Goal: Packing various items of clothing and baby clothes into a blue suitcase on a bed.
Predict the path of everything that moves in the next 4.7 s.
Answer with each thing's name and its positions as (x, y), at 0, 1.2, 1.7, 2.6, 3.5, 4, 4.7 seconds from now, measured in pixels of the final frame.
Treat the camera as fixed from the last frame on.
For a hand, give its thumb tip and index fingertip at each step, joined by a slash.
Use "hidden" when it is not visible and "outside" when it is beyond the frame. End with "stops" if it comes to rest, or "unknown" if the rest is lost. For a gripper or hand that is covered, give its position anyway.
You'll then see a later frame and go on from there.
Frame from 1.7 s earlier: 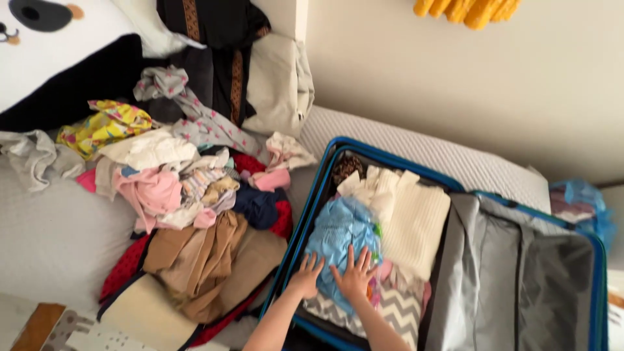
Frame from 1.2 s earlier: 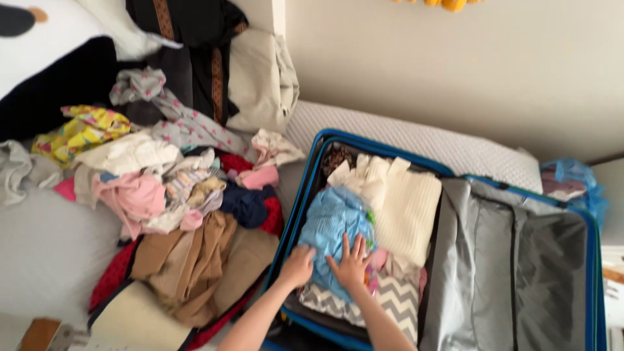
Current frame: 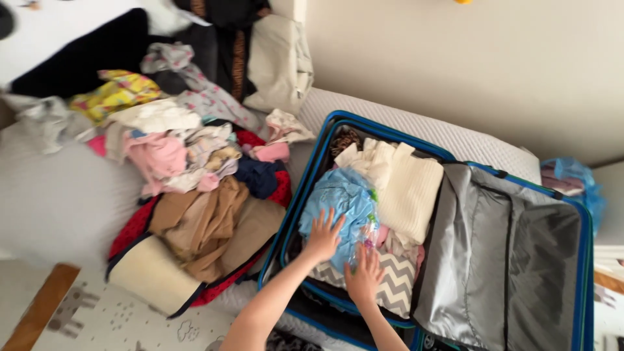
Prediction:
pink baby shirt with koala print: (156, 157) (156, 157) (165, 151) (49, 142) (132, 204) (138, 238) (165, 314)
left hand: (340, 239)/(344, 216) (218, 229)/(212, 211) (177, 139)/(174, 137) (100, 145)/(114, 133) (185, 217)/(190, 210) (223, 244)/(238, 213) (212, 221)/(214, 203)
right hand: (343, 263)/(362, 244) (241, 263)/(243, 242) (255, 247)/(260, 237) (257, 222)/(258, 213) (229, 208)/(227, 192) (263, 213)/(264, 192) (307, 204)/(312, 194)

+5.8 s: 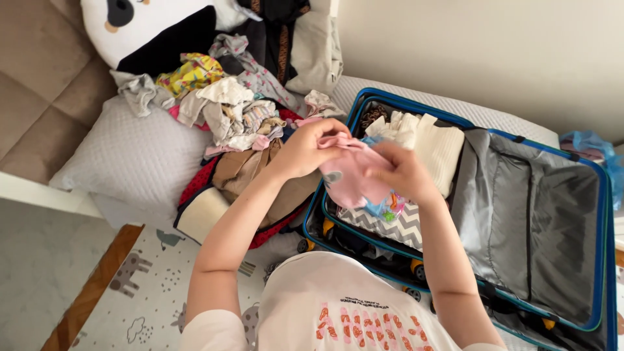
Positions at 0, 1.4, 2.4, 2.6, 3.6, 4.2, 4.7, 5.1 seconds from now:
pink baby shirt with koala print: (349, 168) (344, 215) (359, 211) (374, 183) (383, 125) stops
left hand: (343, 153)/(346, 137) (325, 180)/(349, 188) (339, 205)/(347, 209) (334, 206)/(340, 207) (317, 194)/(318, 193) (283, 152)/(282, 151) (272, 141)/(264, 138) (260, 125)/(257, 121)
right hand: (366, 174)/(369, 158) (355, 237)/(351, 225) (365, 209)/(362, 204) (377, 182)/(375, 179) (417, 178)/(419, 175) (353, 176)/(353, 174) (351, 184)/(352, 182) (310, 150)/(318, 138)

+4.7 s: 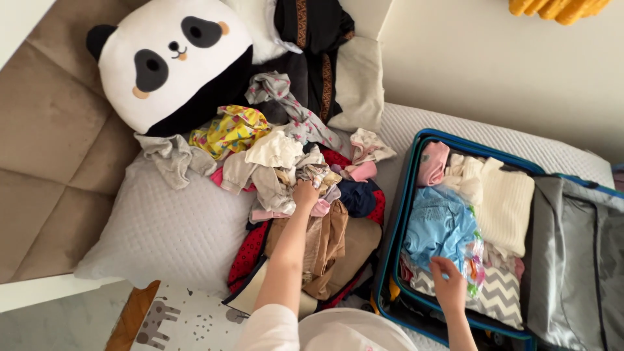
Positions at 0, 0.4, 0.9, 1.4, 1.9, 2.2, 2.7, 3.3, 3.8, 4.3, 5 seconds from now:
striped baby garment: (313, 175) (347, 198) (429, 313) outside (503, 292) (432, 285) (444, 275) (407, 266) (432, 277) (422, 277) (422, 277)
small light pink baby mitten: (321, 208) (321, 208) (321, 208) (321, 208) (321, 208) (321, 208) (321, 208) (321, 208) (321, 208) (332, 211) (376, 266)
left hand: (319, 190)/(310, 185) (330, 199)/(324, 192) (411, 269)/(409, 244) (471, 329)/(477, 298) (476, 291)/(485, 262) (413, 290)/(413, 277) (422, 258)/(418, 249) (385, 299)/(374, 287) (349, 291)/(335, 282) (333, 221)/(336, 210) (374, 264)/(369, 260)
right hand: (434, 263)/(433, 258) (401, 240)/(409, 224) (420, 258)/(420, 245) (469, 319)/(503, 272) (489, 290)/(486, 267) (428, 290)/(428, 280) (457, 292)/(467, 277) (407, 276)/(401, 267) (442, 295)/(442, 281) (452, 305)/(453, 297) (377, 274)/(379, 259)

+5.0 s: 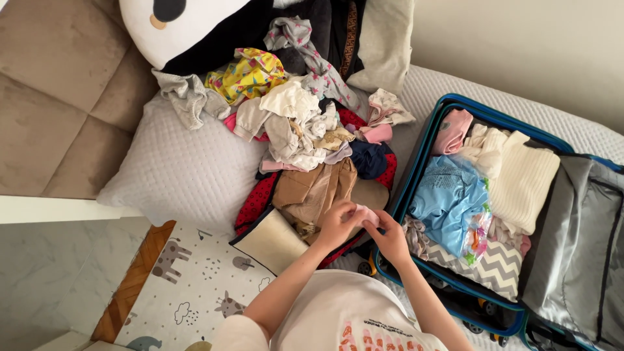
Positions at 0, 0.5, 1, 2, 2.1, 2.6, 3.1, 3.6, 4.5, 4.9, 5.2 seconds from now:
small light pink baby mitten: (365, 215) (394, 214) (412, 229) (436, 230) (434, 243) (466, 299) (491, 320) (493, 316) (497, 252) stops
pink baby hat with white brim: (376, 134) (376, 134) (370, 139) (421, 192) (440, 220) (445, 253) (495, 285) (479, 277) (502, 237) (510, 249) (510, 249)
left hand: (364, 214)/(359, 211) (370, 183)/(369, 185) (367, 163)/(370, 155) (417, 185)/(441, 162) (426, 207)/(455, 183) (422, 244)/(429, 201) (464, 289)/(495, 269) (457, 279)/(455, 258) (421, 248)/(421, 235) (394, 232)/(393, 220) (376, 205)/(376, 197)
right hand: (365, 225)/(370, 212) (397, 222)/(397, 216) (413, 242)/(414, 237) (436, 225)/(435, 217) (433, 231)/(428, 223) (443, 260)/(437, 255) (479, 273)/(463, 271) (467, 278)/(462, 267) (494, 244)/(496, 241) (488, 245)/(505, 246) (450, 263)/(449, 259)

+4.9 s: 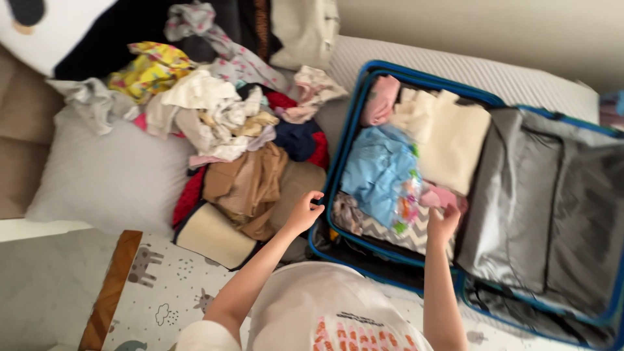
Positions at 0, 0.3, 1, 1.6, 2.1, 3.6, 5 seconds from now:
pale pink baby hat: (300, 109) (300, 109) (307, 128) (285, 140) (322, 193) (437, 267) (437, 261)
small purple baby mitten: hidden hidden hidden (310, 151) (344, 214) (458, 217) (458, 217)
left hand: (323, 207)/(322, 195) (311, 183)/(310, 174) (308, 142)/(298, 130) (296, 156)/(294, 142) (326, 207)/(333, 192) (391, 221)/(394, 226) (425, 261)/(417, 253)
right hand: (431, 206)/(450, 205) (390, 230)/(390, 226) (378, 239)/(378, 234) (362, 213)/(370, 197) (344, 226)/(349, 199) (452, 272)/(448, 256) (469, 265)/(459, 258)

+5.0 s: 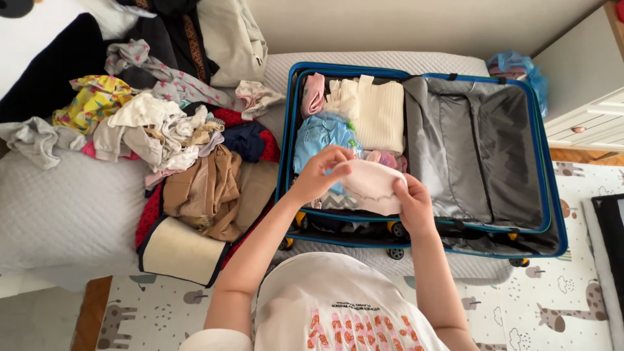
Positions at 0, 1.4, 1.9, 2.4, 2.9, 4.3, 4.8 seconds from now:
pale pink baby hat: (371, 186) (407, 202) (407, 202) (407, 202) (407, 202) hidden hidden
lavender baby hat: (212, 142) (212, 142) (212, 142) (217, 154) (216, 140) (364, 182) (364, 182)
left hand: (351, 172)/(348, 173) (299, 233)/(294, 229) (245, 204)/(245, 205) (239, 176)/(236, 168) (206, 137)/(229, 135) (290, 210)/(292, 207) (248, 188)/(249, 184)
right hand: (398, 182)/(390, 181) (371, 218)/(373, 200) (297, 225)/(295, 217) (289, 218)/(291, 212) (273, 166)/(277, 156) (371, 200)/(373, 196) (293, 186)/(289, 185)

